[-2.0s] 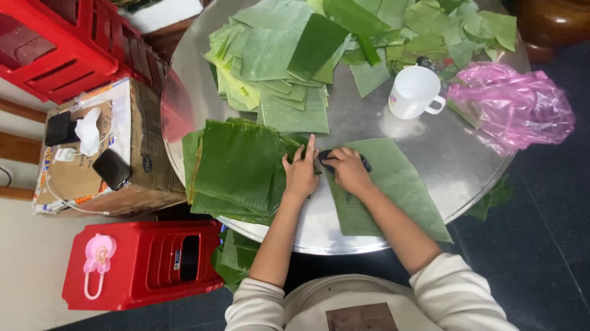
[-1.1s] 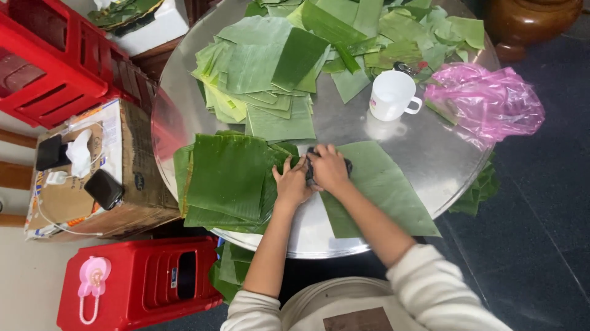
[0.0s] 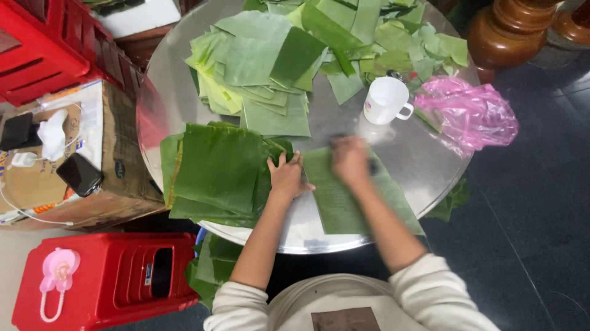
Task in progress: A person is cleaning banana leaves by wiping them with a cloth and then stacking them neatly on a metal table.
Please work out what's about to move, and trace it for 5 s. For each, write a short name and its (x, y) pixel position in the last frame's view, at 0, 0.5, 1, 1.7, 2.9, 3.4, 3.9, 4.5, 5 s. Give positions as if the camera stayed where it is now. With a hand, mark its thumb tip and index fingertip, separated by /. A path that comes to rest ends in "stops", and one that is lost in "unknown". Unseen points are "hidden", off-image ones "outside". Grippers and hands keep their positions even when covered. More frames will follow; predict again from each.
dark wiping cloth: (354, 158) (389, 167) (400, 184) (392, 184) (428, 199) (476, 228) (391, 187) (356, 128) (337, 181)
broad banana leaf piece: (360, 191) (349, 187) (349, 190) (345, 191) (353, 192) (358, 206) (344, 178) (346, 187) (353, 175)
left hand: (311, 189)/(300, 158) (313, 187)/(301, 159) (312, 190)/(300, 162) (328, 208)/(318, 181) (328, 234)/(332, 212) (326, 212)/(343, 212) (302, 160)/(301, 157) (298, 176)/(301, 172) (299, 174)/(303, 169)
right hand: (338, 146)/(329, 141) (371, 158)/(373, 148) (388, 179)/(386, 171) (385, 190)/(385, 176) (422, 200)/(424, 189) (491, 218)/(496, 207) (388, 183)/(391, 168) (343, 129)/(343, 122) (323, 189)/(320, 184)

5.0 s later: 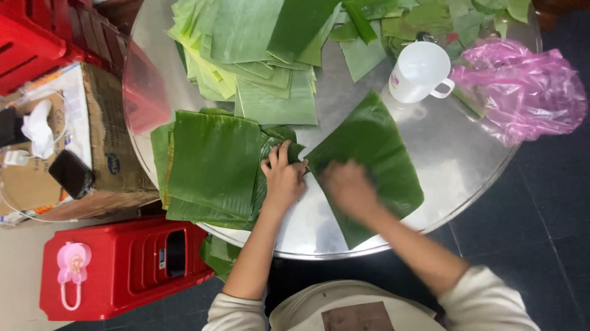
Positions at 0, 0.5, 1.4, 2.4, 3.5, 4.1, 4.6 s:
dark wiping cloth: (348, 177) (367, 208) (438, 188) (388, 192) stops
white plastic mug: (419, 73) (419, 73) (419, 73) (434, 117) (431, 185) (456, 192) (450, 189)
broad banana leaf piece: (367, 167) (365, 168) (295, 153) (227, 170) stops
left hand: (303, 170)/(308, 163) (318, 178)/(307, 163) (250, 151)/(248, 138) (334, 228)/(332, 215) (328, 227)/(329, 219) stops
right hand: (332, 184)/(329, 178) (347, 218)/(343, 212) (437, 181)/(442, 170) (456, 137)/(454, 140) (449, 192)/(452, 192) (474, 196)/(476, 198) (476, 194)/(475, 196)

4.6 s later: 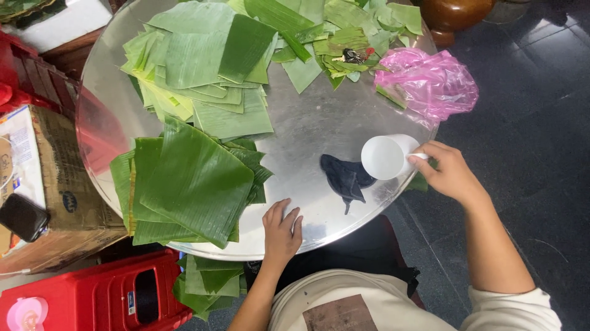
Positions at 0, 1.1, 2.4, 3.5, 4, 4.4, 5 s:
dark wiping cloth: (346, 177) (346, 177) (346, 177) (346, 170) (211, 194) (246, 127) (376, 173)
white plastic mug: (388, 156) (356, 153) (373, 162) (364, 90) stops
left hand: (299, 217)/(299, 211) (298, 217)/(298, 211) (299, 217)/(298, 209) (233, 208)/(215, 198) (222, 221)/(169, 207) (221, 219)/(177, 198) (259, 136)/(258, 136)
right hand: (410, 158)/(410, 160) (371, 155)/(374, 156) (390, 163)/(389, 160) (340, 189)/(334, 169) (223, 210)/(210, 203) (252, 133)/(245, 122) (383, 178)/(384, 165)

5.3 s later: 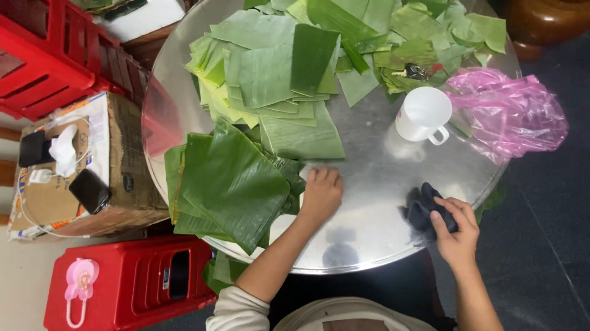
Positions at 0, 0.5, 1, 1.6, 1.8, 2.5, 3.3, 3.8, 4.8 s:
dark wiping cloth: (429, 211) (422, 222) (482, 240) (354, 188) (350, 150) (348, 165) (362, 164) (376, 168) (351, 214)
ribbed banana leaf piece: (302, 136) (302, 99) (381, 223) (382, 213) (382, 213) (378, 213) (375, 205) (373, 209) (367, 195)
left hand: (332, 189)/(335, 184) (285, 120)/(284, 109) (355, 257)/(358, 250) (345, 249)/(329, 196) (346, 247)/(346, 201) (342, 208)/(335, 179) (344, 210)/(324, 165) (344, 211)/(321, 163) (324, 207)/(327, 182)
right hand: (435, 213)/(438, 200) (425, 217)/(427, 205) (477, 238)/(497, 219) (350, 194)/(347, 183) (346, 154)/(344, 145) (343, 172)/(337, 161) (347, 171)/(340, 161) (365, 179)/(359, 162) (341, 216)/(334, 205)

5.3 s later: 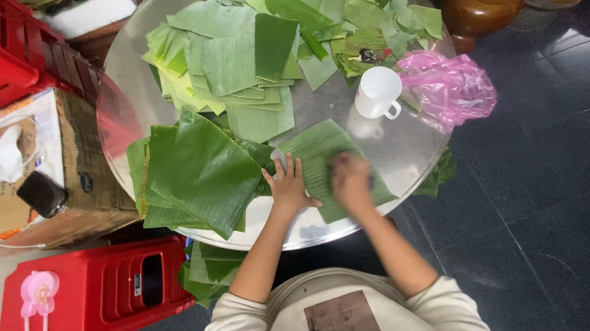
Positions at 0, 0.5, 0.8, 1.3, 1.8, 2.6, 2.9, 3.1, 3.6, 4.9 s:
dark wiping cloth: (347, 173) (378, 175) (354, 202) (399, 193) (440, 201) (312, 168) (343, 158) (319, 204) (336, 164) (357, 185)
ribbed banana leaf piece: (334, 170) (329, 172) (331, 172) (335, 170) (348, 177) (338, 186) (328, 189) (333, 178) (327, 163) (207, 166)
left hand: (318, 207)/(298, 161) (327, 223)/(307, 181) (328, 229)/(306, 186) (333, 237)/(337, 227) (296, 153)/(297, 150) (281, 172)/(285, 166) (286, 170)/(287, 164) (290, 168)/(285, 165) (298, 140)/(293, 141) (148, 166)/(136, 169)
right hand: (337, 172)/(332, 165) (368, 184)/(362, 176) (350, 217)/(345, 209) (398, 194)/(392, 185) (440, 193)/(443, 183) (292, 177)/(283, 166) (324, 159)/(317, 147) (305, 217)/(294, 208) (323, 174)/(311, 169) (355, 185)/(349, 176)

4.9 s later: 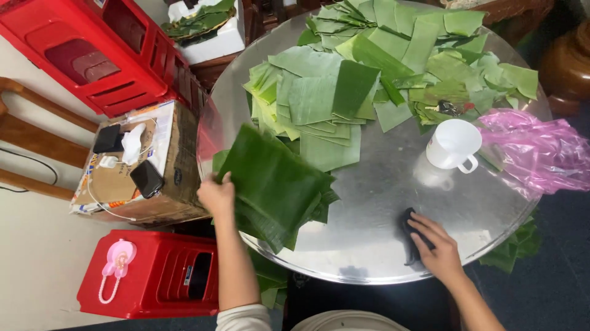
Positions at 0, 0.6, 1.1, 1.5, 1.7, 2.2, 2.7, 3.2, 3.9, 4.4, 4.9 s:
dark wiping cloth: (415, 235) (418, 235) (470, 241) (386, 232) (381, 230) (381, 215) (381, 215) (380, 200) (370, 188) (373, 188) (382, 190)
ribbed banana leaf piece: (272, 184) (264, 194) stops
oblong pale banana leaf piece: (330, 149) (330, 148) (379, 196) (404, 234) (404, 234) (404, 234) (404, 234) (404, 238) (404, 227) stops
left hand: (228, 174)/(218, 174) (348, 168)/(347, 166) (407, 245)/(406, 244) (373, 267)/(348, 215) (374, 265)/(354, 215) (373, 253)/(365, 227) (349, 196)/(352, 194) (343, 198)/(344, 198) (272, 303)/(273, 301) (324, 255)/(324, 251) (362, 214)/(357, 192)
right hand: (413, 235)/(408, 224) (406, 234)/(402, 223) (473, 233)/(477, 224) (377, 246)/(371, 235) (366, 234)/(361, 226) (371, 221)/(363, 213) (375, 221)/(368, 214) (374, 204)/(368, 198) (363, 193)/(360, 179) (370, 179)/(366, 173) (370, 193)/(368, 191)

